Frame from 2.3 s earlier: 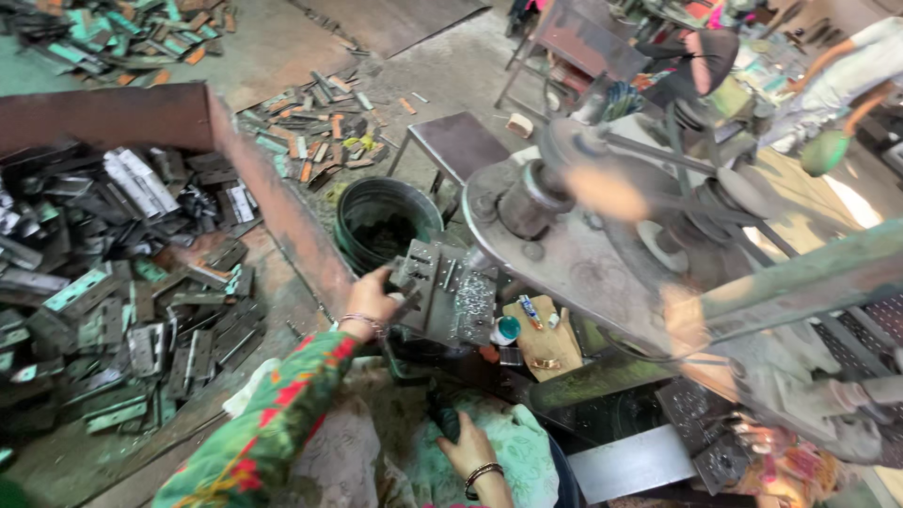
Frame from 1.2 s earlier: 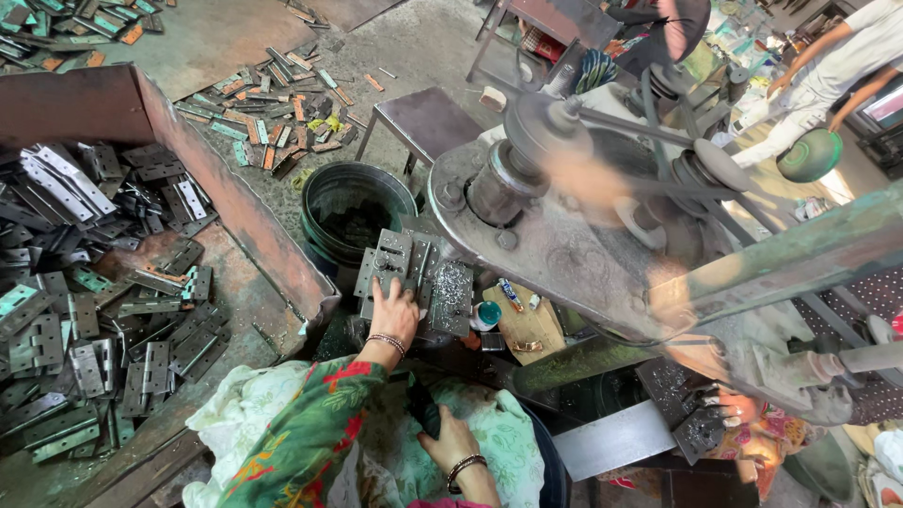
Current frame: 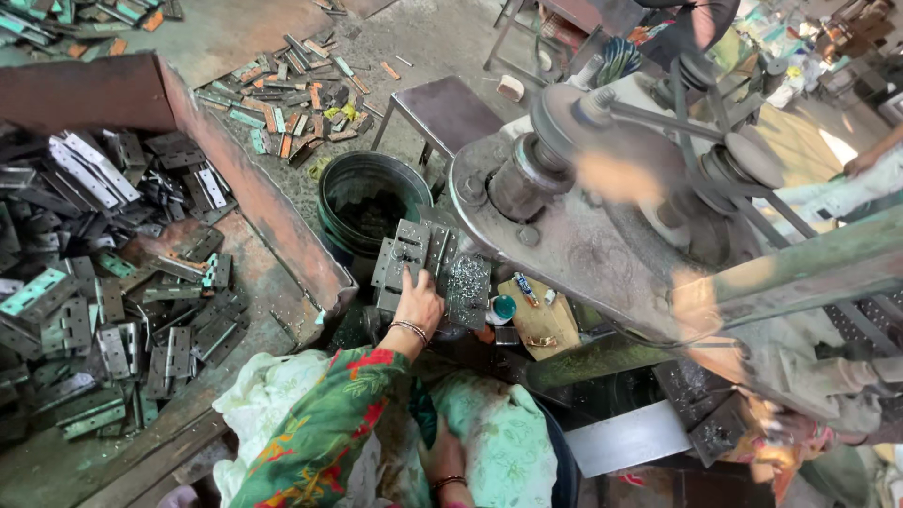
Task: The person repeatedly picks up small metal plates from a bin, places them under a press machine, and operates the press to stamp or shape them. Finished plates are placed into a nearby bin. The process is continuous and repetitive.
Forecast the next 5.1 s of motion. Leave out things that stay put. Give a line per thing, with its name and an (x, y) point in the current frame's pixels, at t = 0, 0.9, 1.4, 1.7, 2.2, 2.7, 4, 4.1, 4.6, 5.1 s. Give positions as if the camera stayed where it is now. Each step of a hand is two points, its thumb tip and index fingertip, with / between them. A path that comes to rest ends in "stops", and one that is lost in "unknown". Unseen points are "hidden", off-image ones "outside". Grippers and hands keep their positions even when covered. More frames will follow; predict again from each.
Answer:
dark steel hinge: (432, 262) (434, 252) (429, 261) (427, 263) (421, 303) (417, 300) (427, 282) stops
press lever with dark wrapped grip: (425, 418) (425, 410) (418, 420) (418, 417) (436, 398) (440, 406) (429, 408) (424, 416) (434, 405) (418, 417)
left hand: (435, 309)/(430, 302) (429, 298)/(422, 292) (428, 289)/(421, 282) (423, 292)/(419, 284) (413, 341)/(410, 330) (414, 309)/(415, 301) (426, 306)/(421, 302) (427, 304)/(421, 299) (426, 306)/(425, 296) (430, 296)/(422, 291)
right hand: (418, 443)/(438, 411) (420, 439)/(439, 408) (413, 445)/(432, 408) (413, 450)/(433, 417) (434, 427)/(451, 400) (453, 379)/(464, 362) (426, 436)/(445, 397) (422, 440)/(441, 404) (432, 437)/(451, 406) (415, 448)/(437, 415)

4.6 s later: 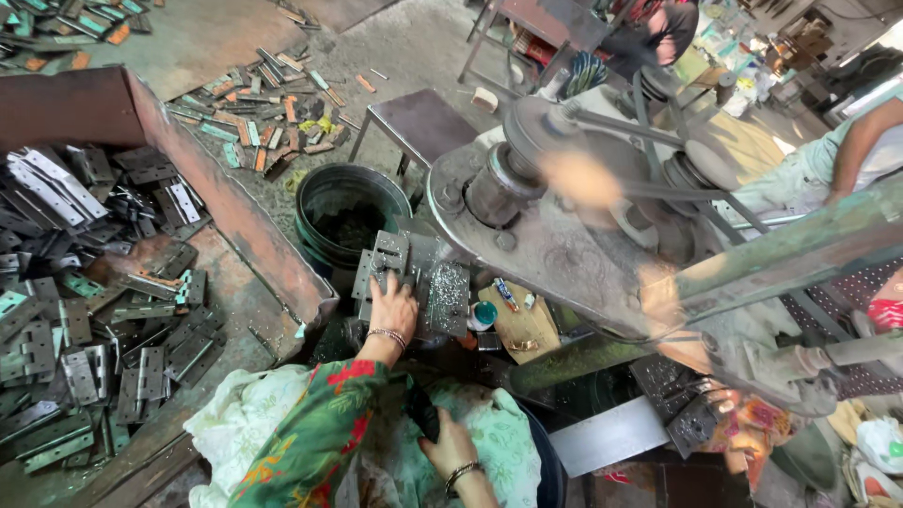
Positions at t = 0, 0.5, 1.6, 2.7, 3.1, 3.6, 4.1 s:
dark steel hinge: (413, 284) (413, 282) (328, 267) (126, 347) (125, 366) (124, 392) (124, 392)
dark steel hinge: hidden hidden hidden hidden (116, 343) (387, 281) (407, 286)
press lever with dark wrapped grip: (422, 411) (407, 424) (426, 416) (429, 403) (422, 403) (420, 406) (416, 409)
left hand: (410, 312)/(408, 303) (413, 302)/(405, 297) (346, 277)/(341, 258) (159, 371)/(138, 351) (151, 359)/(133, 346) (384, 290)/(383, 267) (406, 318)/(400, 312)
right hand: (422, 443)/(439, 411) (405, 456)/(426, 421) (418, 437)/(439, 404) (424, 424)/(440, 396) (420, 427)/(433, 401) (417, 435)/(438, 403) (412, 439)/(435, 404)

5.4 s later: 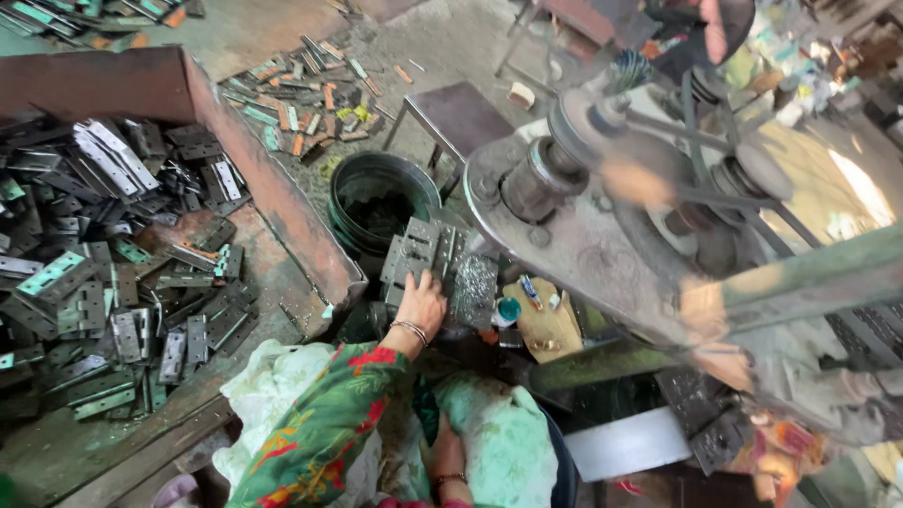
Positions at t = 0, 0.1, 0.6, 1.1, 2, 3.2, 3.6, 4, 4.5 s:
dark steel hinge: (440, 264) (442, 262) (436, 279) (436, 282) (440, 262) (438, 259) (441, 260) (443, 261) (435, 264)
press lever with dark wrapped grip: (426, 412) (425, 412) (438, 398) (441, 397) (428, 414) (431, 410) (434, 412) (424, 414) (430, 409)
left hand: (441, 308)/(435, 302) (440, 307)/(437, 298) (437, 300)/(435, 300) (434, 308)/(426, 301) (440, 296)/(435, 291) (441, 286)/(433, 279) (440, 288)/(434, 281) (442, 288)/(435, 280) (434, 293)/(427, 286)
right hand: (417, 436)/(440, 406) (421, 435)/(443, 403) (434, 428)/(453, 395) (438, 428)/(457, 395) (426, 444)/(445, 412) (429, 439)/(448, 406) (430, 438)/(450, 408) (419, 446)/(442, 415) (424, 442)/(443, 415)

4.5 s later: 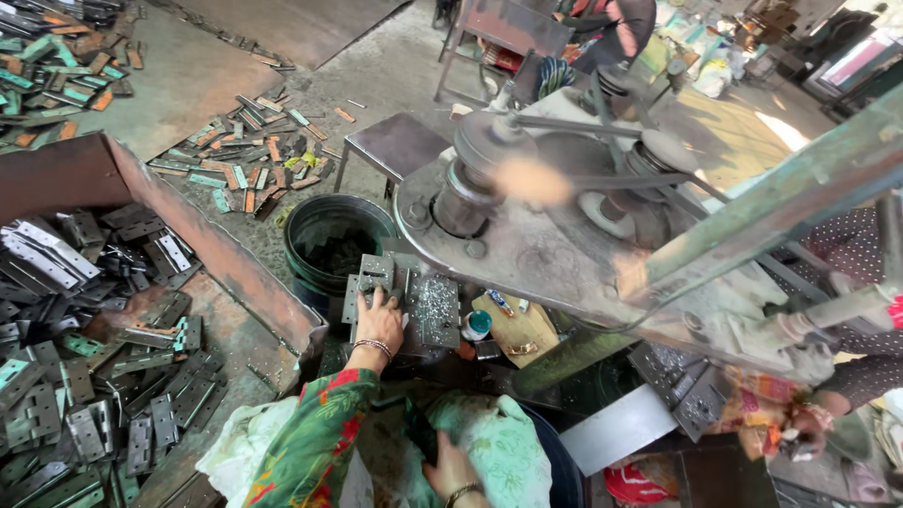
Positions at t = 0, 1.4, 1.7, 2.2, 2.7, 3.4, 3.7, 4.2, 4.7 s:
dark steel hinge: (398, 288) (416, 328) (407, 340) (391, 311) (392, 302) (394, 292) (396, 292) (379, 281) (180, 391)
left hand: (402, 316)/(395, 311) (395, 315)/(387, 303) (409, 343)/(395, 337) (386, 325)/(383, 321) (390, 320)/(385, 318) (393, 325)/(389, 320) (396, 319)/(392, 312) (406, 305)/(397, 294) (206, 400)/(198, 392)
right hand: (425, 466)/(440, 434) (437, 342)/(442, 327) (416, 378)/(420, 350) (412, 460)/(428, 415) (412, 465)/(423, 423) (416, 457)/(432, 422) (419, 461)/(433, 430) (425, 457)/(440, 422) (433, 439)/(445, 408)

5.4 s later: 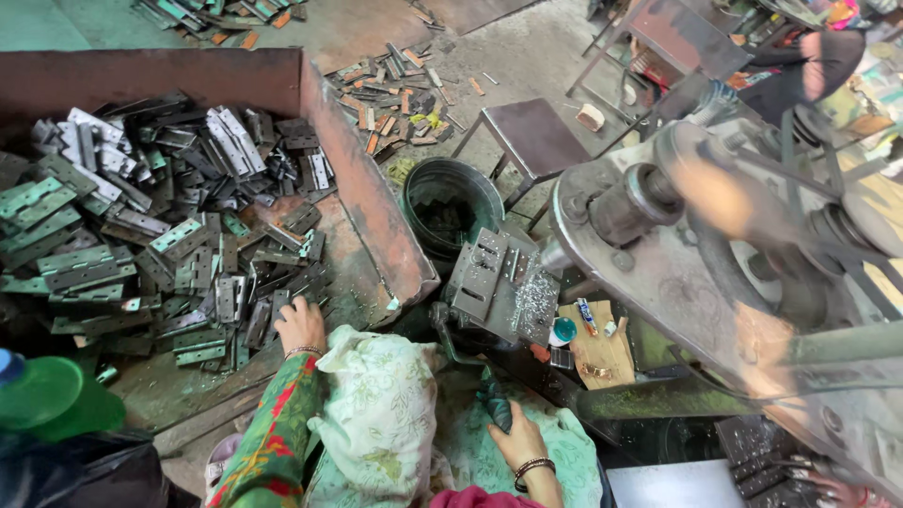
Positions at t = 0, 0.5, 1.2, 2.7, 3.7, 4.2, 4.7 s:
dark steel hinge: hidden (320, 315) (356, 258) (491, 278) (505, 275) stops
press lever with dark wrapped grip: (495, 402) (492, 409) (484, 404) (478, 413) (492, 405) (476, 418) (486, 415)
left hand: (312, 317)/(310, 314) (331, 320)/(327, 315) (351, 271)/(353, 229) (487, 314)/(483, 309) (499, 308)/(492, 301) (506, 302)/(495, 296) (503, 296)/(496, 290)
right hand: (490, 427)/(508, 403) (485, 432)/(504, 407) (473, 430)/(494, 405) (469, 444)/(489, 415) (484, 436)/(503, 412) (468, 448)/(490, 420) (477, 443)/(497, 418)

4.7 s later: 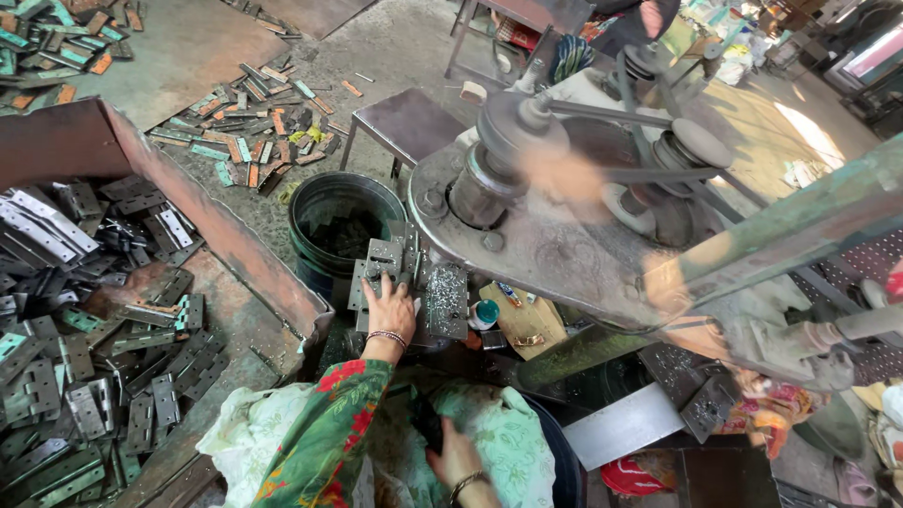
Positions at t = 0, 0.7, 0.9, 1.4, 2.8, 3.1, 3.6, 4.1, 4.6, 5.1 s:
dark steel hinge: (409, 277) (400, 294) (407, 323) (402, 311) (406, 300) (410, 292) (408, 281) (413, 279) stops
left hand: (409, 300)/(403, 295) (401, 327)/(396, 323) (406, 352)/(402, 346) (406, 329)/(404, 323) (409, 322)/(402, 319) (411, 320)/(403, 317) (411, 319)/(406, 314) (411, 310)/(407, 304) (415, 311)/(407, 305) (413, 302)/(406, 296)
right hand: (427, 452)/(442, 420) (426, 458)/(440, 426) (433, 438)/(448, 407) (432, 424)/(448, 399) (427, 447)/(443, 404) (416, 458)/(433, 420) (425, 451)/(440, 412) (427, 447)/(442, 410) (421, 453)/(438, 415) (422, 456)/(437, 421)

